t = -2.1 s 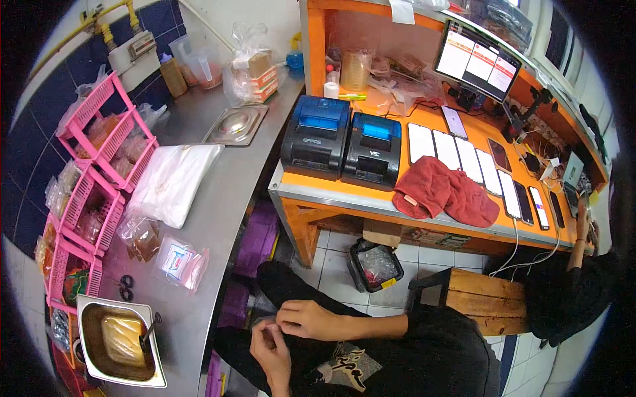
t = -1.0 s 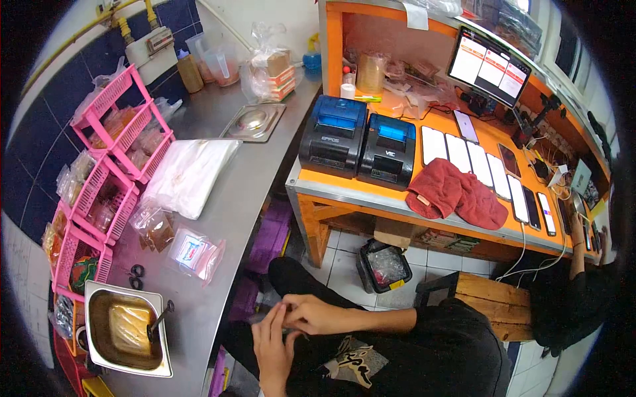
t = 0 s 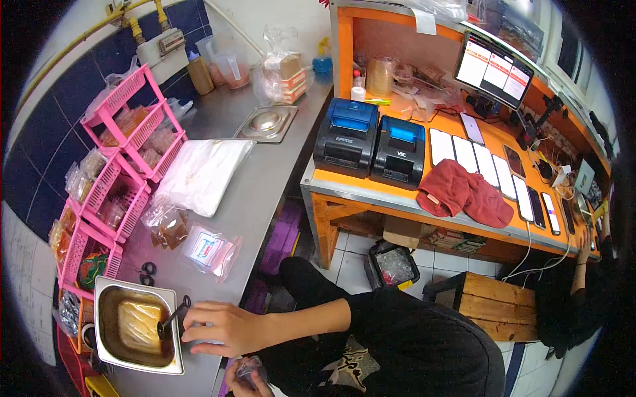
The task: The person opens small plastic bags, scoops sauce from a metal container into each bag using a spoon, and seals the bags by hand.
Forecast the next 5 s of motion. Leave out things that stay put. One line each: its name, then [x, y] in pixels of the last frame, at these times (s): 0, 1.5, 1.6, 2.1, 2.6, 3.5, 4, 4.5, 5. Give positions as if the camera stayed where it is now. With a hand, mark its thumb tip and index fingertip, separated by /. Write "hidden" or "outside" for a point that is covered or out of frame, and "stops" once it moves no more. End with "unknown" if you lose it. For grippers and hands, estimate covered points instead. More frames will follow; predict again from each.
small clear zip bag: [250, 371] outside outside [192, 392] [195, 387] [121, 389] [112, 355] [109, 358] [107, 359]
long black spoon: [173, 316] [173, 316] [172, 316] [152, 315] [172, 323] [129, 273] [106, 280] [117, 313] [113, 333]
left hand: [255, 371]/[236, 361] [182, 395]/[176, 383] [181, 395]/[175, 382] [195, 381]/[165, 374] [203, 376]/[165, 373] [140, 375]/[111, 374] [126, 332]/[94, 342] [118, 332]/[86, 350] [119, 332]/[85, 352]
right hand: [199, 349]/[188, 335] [181, 313]/[169, 282] [177, 308]/[167, 291] [147, 313]/[142, 315] [170, 298]/[167, 298] [153, 239]/[146, 244] [131, 242]/[121, 245] [133, 296]/[124, 289] [142, 357]/[131, 336]

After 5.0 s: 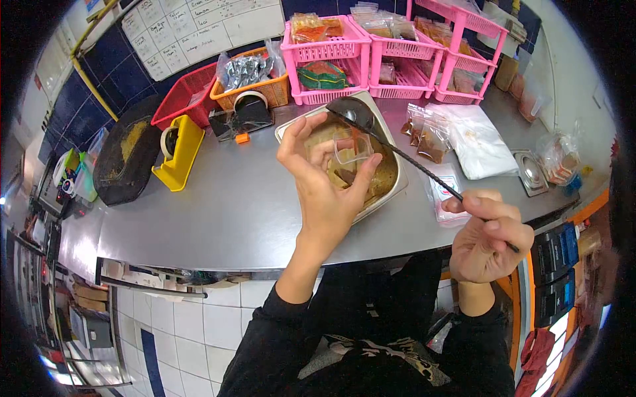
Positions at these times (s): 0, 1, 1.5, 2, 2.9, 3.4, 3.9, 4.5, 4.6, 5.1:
small clear zip bag: [350, 159] [351, 152] [281, 172] [223, 139] [227, 130] stops
long black spoon: [415, 164] [423, 115] [431, 121] [397, 167] [345, 163] [370, 166] [380, 205] [385, 190] [382, 191] [384, 185]
left hand: [376, 157]/[307, 115] [372, 154]/[300, 111] [280, 156]/[200, 129] [225, 120]/[199, 110] [324, 212]/[319, 198] [331, 222]/[326, 212] [335, 224]/[328, 217] [338, 223]/[331, 218] [339, 222]/[330, 216] [333, 213]/[327, 202]
right hand: [499, 249]/[492, 218] [513, 157]/[498, 143] [500, 156]/[487, 146] [465, 173]/[452, 171] [378, 183]/[378, 179] [404, 189]/[397, 183] [406, 222]/[402, 215] [418, 176]/[407, 183] [420, 177]/[407, 184] [443, 195]/[432, 194]

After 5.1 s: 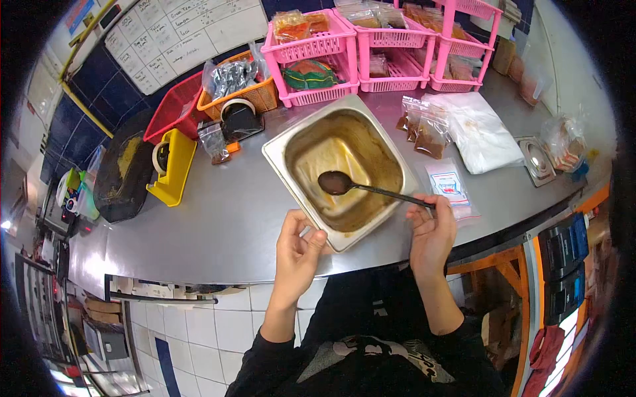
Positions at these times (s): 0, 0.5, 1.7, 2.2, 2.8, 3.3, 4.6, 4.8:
small clear zip bag: [214, 143] [214, 143] [209, 127] [340, 152] [339, 154] [331, 156] [331, 154] [323, 151]
long black spoon: [378, 191] [413, 181] [421, 160] [443, 105] [392, 158] [378, 166] [433, 99] [430, 156]
square steel sauce container: [340, 172] [351, 195] stops
left hand: [322, 226]/[316, 214] [226, 186]/[232, 188] [220, 111]/[186, 106] [348, 157]/[302, 107] [348, 154]/[299, 107] [345, 156]/[290, 105] [349, 155]/[292, 108] [342, 154]/[285, 110]
right hand: [443, 197]/[430, 197] [485, 206]/[470, 200] [502, 190]/[485, 183] [553, 184]/[529, 160] [478, 319]/[474, 263] [445, 336]/[445, 280] [524, 156]/[502, 138] [511, 170]/[493, 153]

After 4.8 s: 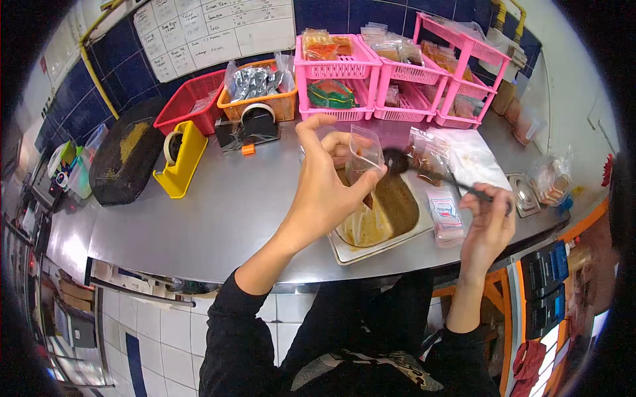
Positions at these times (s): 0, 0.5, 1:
small clear zip bag: [365, 163] [377, 169] [393, 207]
long black spoon: [442, 179] [433, 205] [418, 241]
left hand: [380, 167]/[338, 122] [388, 174]/[350, 127] [374, 178]/[327, 143]
right hand: [506, 194]/[493, 180] [402, 177]/[412, 169] [417, 188]/[420, 185]

